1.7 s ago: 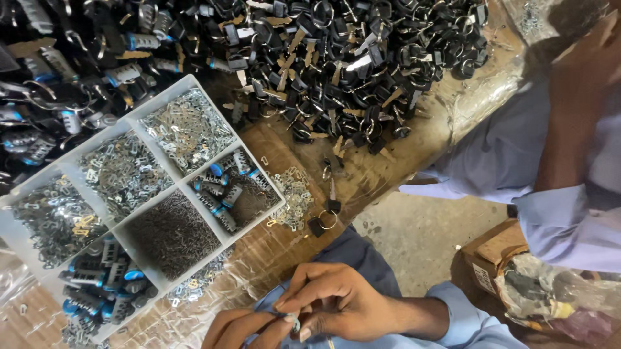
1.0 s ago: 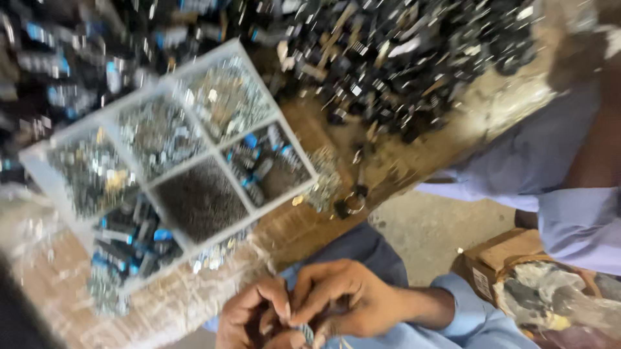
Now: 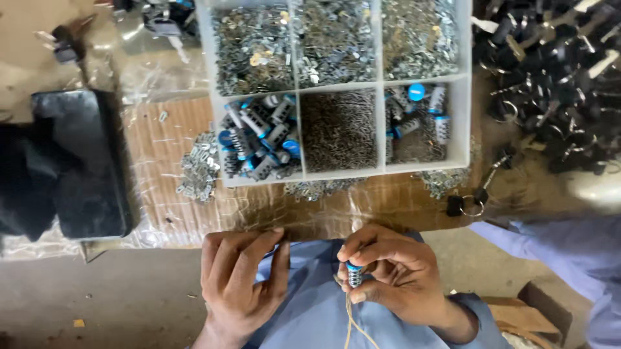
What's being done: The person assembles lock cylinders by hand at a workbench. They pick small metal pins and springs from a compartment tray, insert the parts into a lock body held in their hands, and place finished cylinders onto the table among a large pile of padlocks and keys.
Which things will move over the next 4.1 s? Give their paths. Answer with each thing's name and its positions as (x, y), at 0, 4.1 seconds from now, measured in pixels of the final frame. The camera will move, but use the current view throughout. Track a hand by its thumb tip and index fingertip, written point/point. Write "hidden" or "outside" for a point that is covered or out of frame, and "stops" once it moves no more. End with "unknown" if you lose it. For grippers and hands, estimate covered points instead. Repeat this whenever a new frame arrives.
right hand: (355, 296)/(356, 263) (381, 283)/(350, 254)

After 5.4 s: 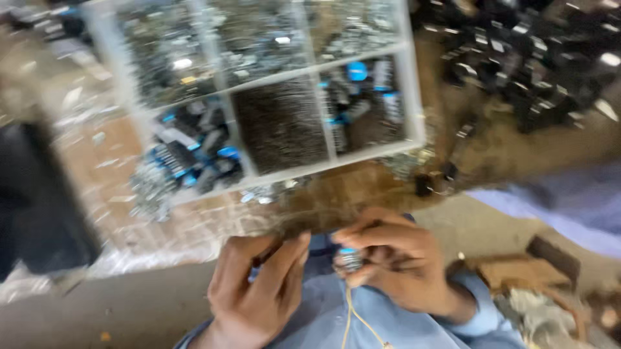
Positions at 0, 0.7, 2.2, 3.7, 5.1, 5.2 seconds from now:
grey lock cylinder with blue cap: (350, 260) (353, 260) (355, 263) (334, 241) (318, 251) (322, 248)
left hand: (297, 257)/(294, 235) (308, 233)/(304, 196) (301, 251)/(310, 234) (313, 279)/(314, 264) (265, 279)/(255, 275) (295, 281)/(286, 277)
right hand: (350, 276)/(345, 244) (357, 279)/(358, 248) (367, 281)/(363, 249) (344, 263)/(341, 232) (321, 272)/(317, 232) (326, 269)/(323, 231)

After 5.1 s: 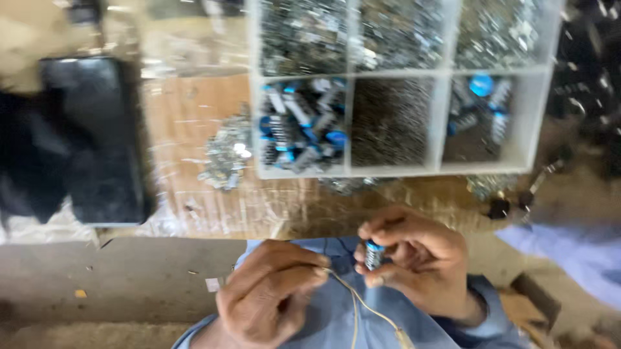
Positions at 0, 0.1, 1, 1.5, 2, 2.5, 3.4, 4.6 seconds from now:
grey lock cylinder with blue cap: (374, 255) (377, 253) (438, 276) (445, 277) (415, 260) (406, 262) (388, 266) hidden
pair of black-headed keys on a ring: (515, 204) (515, 204) (515, 204) (515, 204) (515, 204) (515, 204) (308, 266) hidden
grey lock cylinder with blue cap: (499, 127) (499, 127) (499, 127) (499, 127) (499, 127) (499, 127) (499, 127) (501, 111)
left hand: (318, 274)/(311, 268) (350, 281)/(347, 276) (393, 245)/(415, 210) (413, 237)/(426, 194) (388, 260)/(405, 246) (405, 294)/(404, 254) (351, 271)/(331, 262) (381, 152)/(429, 110)
right hand: (372, 276)/(378, 236) (376, 274)/(383, 236) (434, 293)/(442, 261) (439, 294)/(455, 262) (411, 284)/(427, 242) (413, 291)/(423, 266) (391, 261)/(401, 257) (484, 128)/(491, 92)

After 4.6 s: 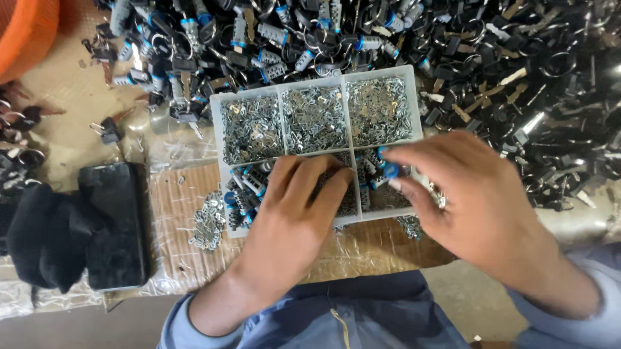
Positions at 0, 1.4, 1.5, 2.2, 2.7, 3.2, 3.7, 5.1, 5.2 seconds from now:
grey lock cylinder with blue cap: (396, 171) (375, 145) (374, 146) (362, 163) (352, 181) (350, 184) (347, 184) stops
left hand: (321, 208)/(343, 176) (336, 202)/(331, 189) (319, 200)/(319, 194) (327, 193)/(322, 183) (338, 189)/(336, 176) (344, 197)/(335, 183) (341, 193)/(330, 185) (332, 196)/(323, 183) (324, 183)/(318, 173)
right hand: (393, 183)/(388, 158) (389, 152)/(382, 128) (383, 156)/(379, 130) (362, 181)/(365, 146) (359, 188)/(361, 166) (352, 192)/(357, 173) (350, 193)/(355, 177) (353, 188)/(353, 169) (353, 187)/(356, 163)

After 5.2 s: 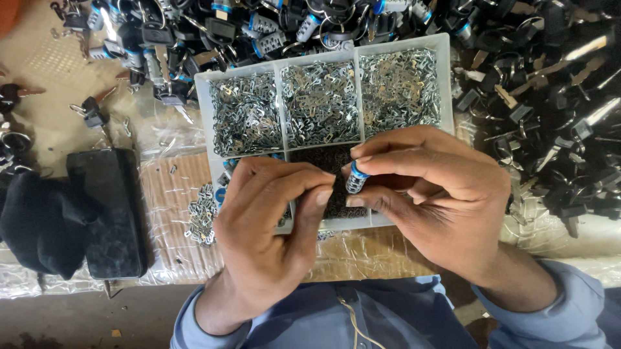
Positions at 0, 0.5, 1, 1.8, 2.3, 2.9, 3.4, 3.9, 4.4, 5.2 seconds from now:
grey lock cylinder with blue cap: (356, 177) (359, 175) (357, 190) (364, 172) (360, 195) (361, 184) (357, 188) (351, 185) (493, 313) (481, 301)
left hand: (328, 181)/(321, 169) (340, 198)/(332, 186) (343, 197)/(335, 187) (334, 191)/(324, 175) (352, 202)/(323, 193) (333, 194)/(320, 188) (336, 198)/(321, 188) (303, 190)/(283, 180) (522, 208)/(528, 201) (456, 166)/(472, 156)
right hand: (364, 184)/(367, 158) (365, 186)/(372, 154) (355, 207)/(362, 173) (366, 189)/(372, 154) (353, 207)/(362, 183) (364, 196)/(370, 167) (360, 199)/(360, 178) (358, 220)/(350, 185) (477, 332)/(504, 308) (469, 314)/(492, 291)

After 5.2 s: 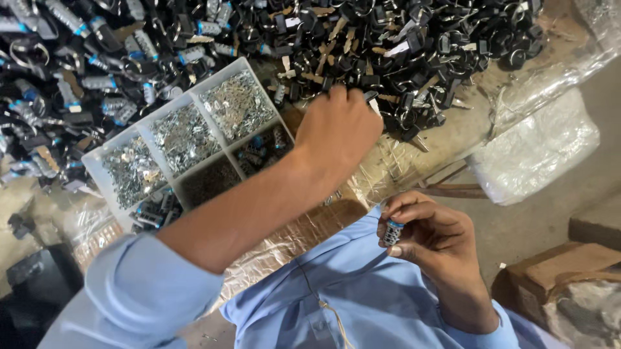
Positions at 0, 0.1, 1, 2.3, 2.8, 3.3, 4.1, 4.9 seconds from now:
grey lock cylinder with blue cap: (392, 233) (393, 232) (387, 182) (328, 276) (299, 283) (295, 314) (297, 293) (298, 281)
left hand: (335, 141)/(342, 129) (333, 120)/(341, 108) (336, 227)/(335, 214) (297, 268)/(286, 243) (264, 293)/(249, 291) (274, 318)/(258, 306) (231, 301)/(173, 285) (262, 296)/(252, 287)
right hand: (390, 249)/(394, 220) (390, 249)/(395, 221) (387, 200)/(397, 171) (336, 302)/(325, 263) (309, 301)/(294, 269) (308, 328)/(282, 301) (308, 309)/(287, 280) (307, 299)/(292, 264)

